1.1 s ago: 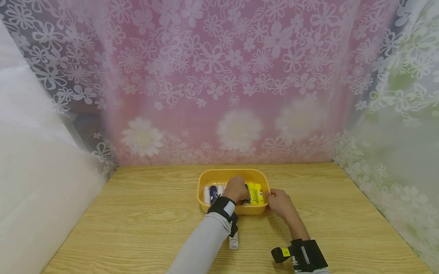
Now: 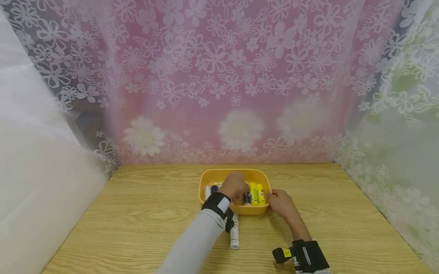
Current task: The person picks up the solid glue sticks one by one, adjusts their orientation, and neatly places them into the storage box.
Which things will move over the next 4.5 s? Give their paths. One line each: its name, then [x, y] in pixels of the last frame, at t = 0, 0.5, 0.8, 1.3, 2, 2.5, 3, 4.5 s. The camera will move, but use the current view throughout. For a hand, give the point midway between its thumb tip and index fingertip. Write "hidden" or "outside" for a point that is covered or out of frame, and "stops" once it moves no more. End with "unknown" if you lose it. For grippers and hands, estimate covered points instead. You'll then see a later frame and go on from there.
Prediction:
left hand: [248, 191] [248, 193] [248, 195] [247, 209] [238, 223] [239, 222] [237, 227] [236, 232]

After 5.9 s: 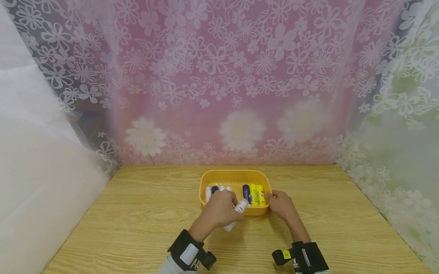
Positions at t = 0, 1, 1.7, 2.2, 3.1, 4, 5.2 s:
white glue stick: [236, 215] [227, 171] hidden hidden hidden hidden [239, 195]
left hand: [243, 212] [235, 171] [247, 177] [247, 188] [246, 191] [245, 190] [230, 172]

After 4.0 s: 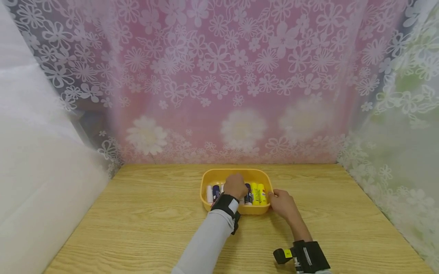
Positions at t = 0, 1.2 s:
left hand: [247, 189] [232, 171]

